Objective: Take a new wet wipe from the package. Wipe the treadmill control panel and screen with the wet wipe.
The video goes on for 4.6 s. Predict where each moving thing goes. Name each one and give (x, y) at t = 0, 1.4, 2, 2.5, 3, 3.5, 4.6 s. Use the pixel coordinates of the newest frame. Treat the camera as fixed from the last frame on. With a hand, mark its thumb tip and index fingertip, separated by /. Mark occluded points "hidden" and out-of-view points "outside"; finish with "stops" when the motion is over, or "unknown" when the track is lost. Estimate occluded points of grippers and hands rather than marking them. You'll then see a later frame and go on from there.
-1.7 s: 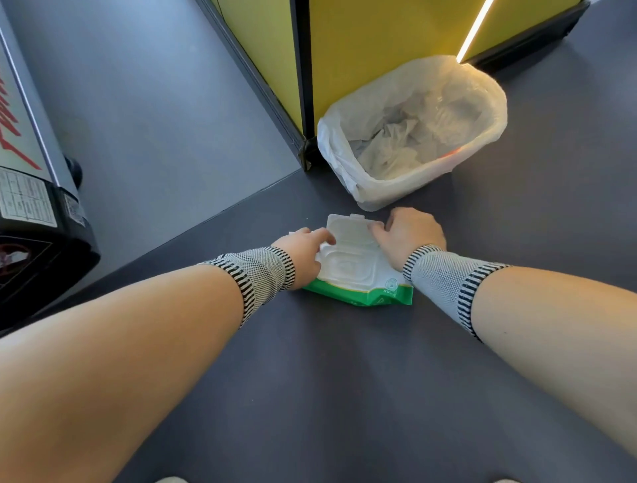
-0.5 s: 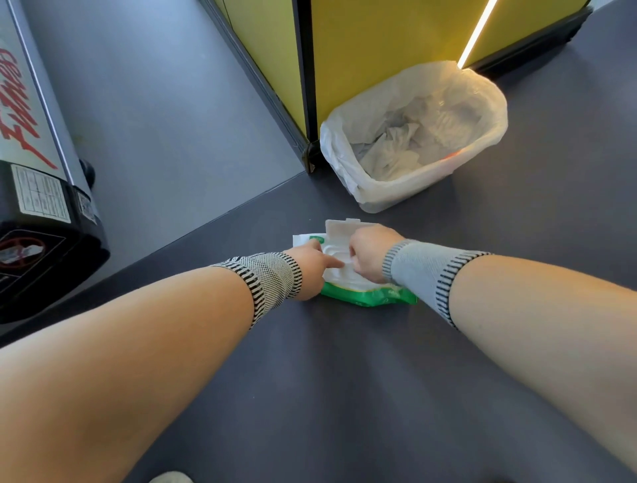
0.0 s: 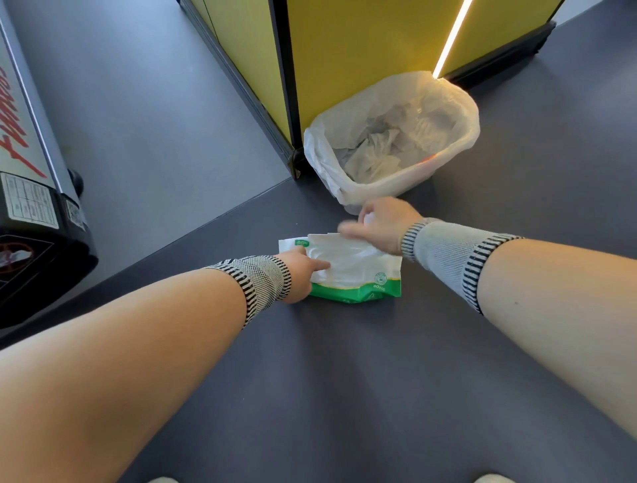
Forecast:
green and white wet wipe package: (342, 269) (316, 240) (316, 240) hidden hidden hidden hidden
white wet wipe: (356, 237) (335, 187) hidden hidden hidden hidden hidden
left hand: (308, 278)/(327, 257) (323, 207)/(332, 214) unknown
right hand: (339, 226)/(357, 227) (332, 155)/(320, 167) unknown

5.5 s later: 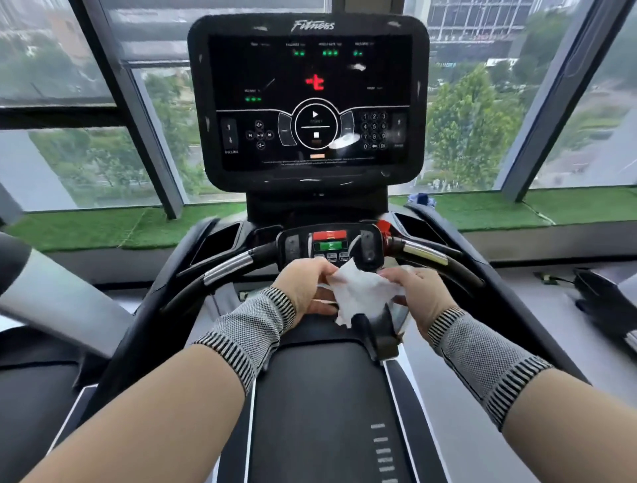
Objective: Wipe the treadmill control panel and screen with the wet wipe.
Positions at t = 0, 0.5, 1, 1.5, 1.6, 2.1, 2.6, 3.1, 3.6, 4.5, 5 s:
white wet wipe: (360, 292) (397, 257) (382, 230) (385, 243) (386, 250) (385, 233) (366, 219) (377, 228) (353, 217) (348, 218) (324, 219)
left hand: (332, 274)/(342, 277) (390, 230)/(387, 224) (371, 215)/(373, 224) (371, 215)/(374, 225) (370, 215)/(374, 226) (371, 214)/(375, 225) (352, 215)/(357, 222) (353, 212)/(358, 218) (338, 214)/(338, 218) (296, 220)/(313, 219) (271, 228)/(287, 223)
right hand: (385, 275)/(379, 288) (398, 241)/(393, 236) (388, 231)/(385, 233) (386, 244)/(382, 243) (389, 262)/(389, 259) (389, 239)/(389, 245) (375, 218)/(366, 217) (379, 219)/(373, 219) (360, 216)/(353, 219) (351, 215)/(346, 218) (324, 216)/(322, 219)

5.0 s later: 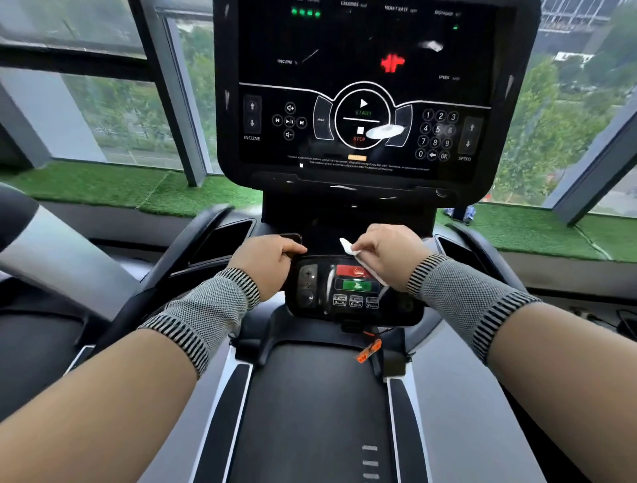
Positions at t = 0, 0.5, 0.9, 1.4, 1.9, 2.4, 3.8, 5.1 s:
white wet wipe: (351, 250) (309, 251) (298, 259) (287, 284) (287, 282) (316, 321) (413, 319) (400, 264)
left hand: (282, 251)/(304, 245) (304, 242)/(311, 230) (295, 260)/(287, 264) (291, 275)/(287, 291) (291, 275)/(285, 290) (314, 314)/(310, 329) (362, 326)/(368, 302) (376, 308)/(374, 243)
right hand: (353, 247)/(349, 247) (307, 246)/(306, 241) (326, 244)/(322, 245) (330, 254)/(317, 244) (333, 265)/(319, 249) (330, 321)/(331, 315) (413, 324)/(411, 319) (403, 268)/(408, 273)

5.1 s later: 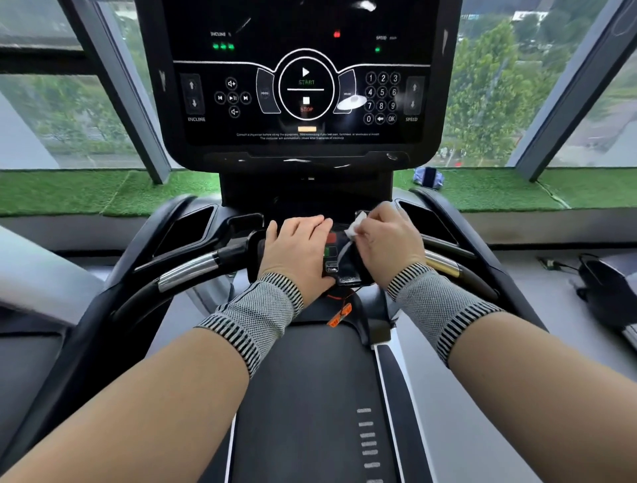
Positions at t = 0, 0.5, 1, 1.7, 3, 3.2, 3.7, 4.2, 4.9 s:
white wet wipe: (355, 227) (341, 249) (347, 237) (349, 246) (336, 237) (314, 244) (345, 266) (302, 235) (294, 259)
left hand: (337, 271)/(329, 210) (338, 272)/(329, 211) (339, 270)/(328, 211) (338, 271)/(328, 210) (304, 273)/(277, 213) (303, 272)/(277, 213) (304, 273)/(275, 215) (277, 284)/(249, 221) (276, 281)/(248, 218)
right hand: (358, 230)/(364, 235) (344, 258)/(344, 260) (353, 245)/(351, 247) (357, 260)/(354, 258) (342, 240)/(337, 240) (320, 250)/(314, 245) (348, 270)/(343, 271) (308, 235)/(302, 234) (297, 247)/(290, 258)

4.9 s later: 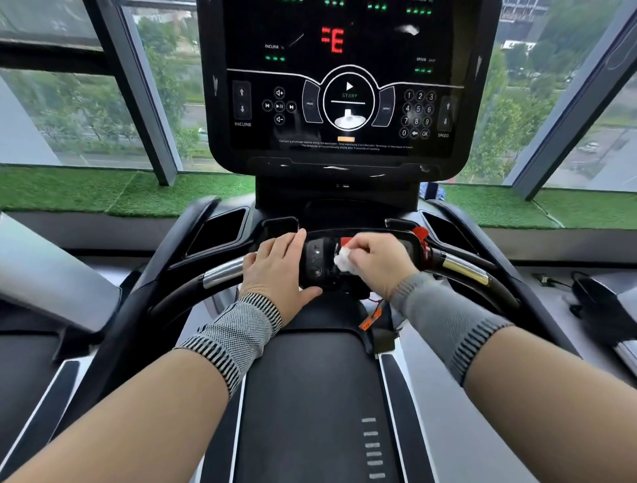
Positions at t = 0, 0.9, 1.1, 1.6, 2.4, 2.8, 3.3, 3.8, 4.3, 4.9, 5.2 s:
white wet wipe: (344, 260) (330, 276) (329, 239) (320, 260) (338, 230) (318, 279) (354, 257) (354, 230) (335, 273) (381, 228) (310, 236)
left hand: (322, 281)/(298, 219) (322, 281)/(297, 220) (321, 282)/(298, 221) (321, 281)/(298, 220) (314, 276)/(296, 222) (291, 277)/(293, 238) (311, 290)/(305, 244) (296, 288)/(296, 242) (302, 284)/(302, 234) (298, 274)/(305, 227) (291, 274)/(300, 227)
right hand: (347, 249)/(341, 258) (334, 281)/(336, 281) (331, 233)/(336, 240) (323, 259)/(327, 262) (346, 223)/(345, 230) (320, 277)/(325, 280) (355, 251)/(360, 257) (362, 225)/(362, 227) (339, 271)/(343, 277) (388, 225)/(388, 228) (316, 231)/(319, 237)

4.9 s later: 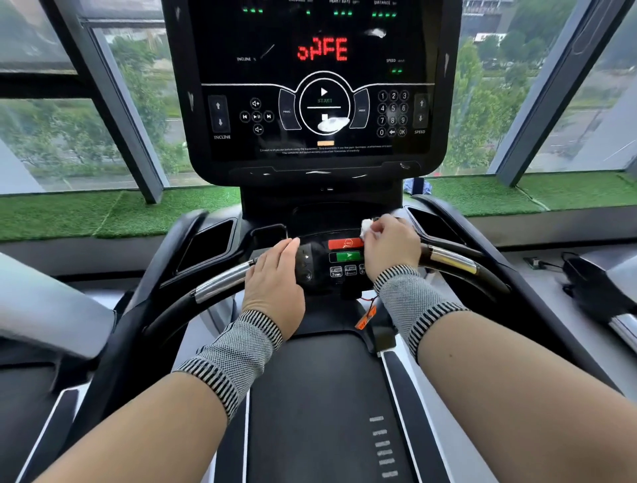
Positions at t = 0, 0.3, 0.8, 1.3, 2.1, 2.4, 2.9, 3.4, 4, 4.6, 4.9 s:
white wet wipe: (366, 228) (297, 242) (386, 225) (288, 236) (330, 230) (372, 213) (392, 180) (403, 198) (390, 209) (376, 208) (368, 207)
left hand: (289, 281)/(291, 233) (282, 281)/(286, 234) (281, 263)/(288, 222) (259, 252)/(270, 210) (272, 248)/(288, 214) (299, 221)/(311, 203) (382, 179)/(381, 179) (386, 189)/(387, 195) (388, 219)/(386, 212) (368, 218)/(371, 215) (356, 213)/(363, 197)
right hand: (373, 224)/(373, 227) (303, 237)/(306, 242) (396, 218)/(391, 220) (293, 225)/(292, 234) (333, 221)/(334, 224) (383, 204)/(376, 200) (397, 187)/(407, 179) (412, 206)/(422, 199) (403, 210)/(393, 212) (392, 214)/(378, 211) (382, 215)/(367, 206)

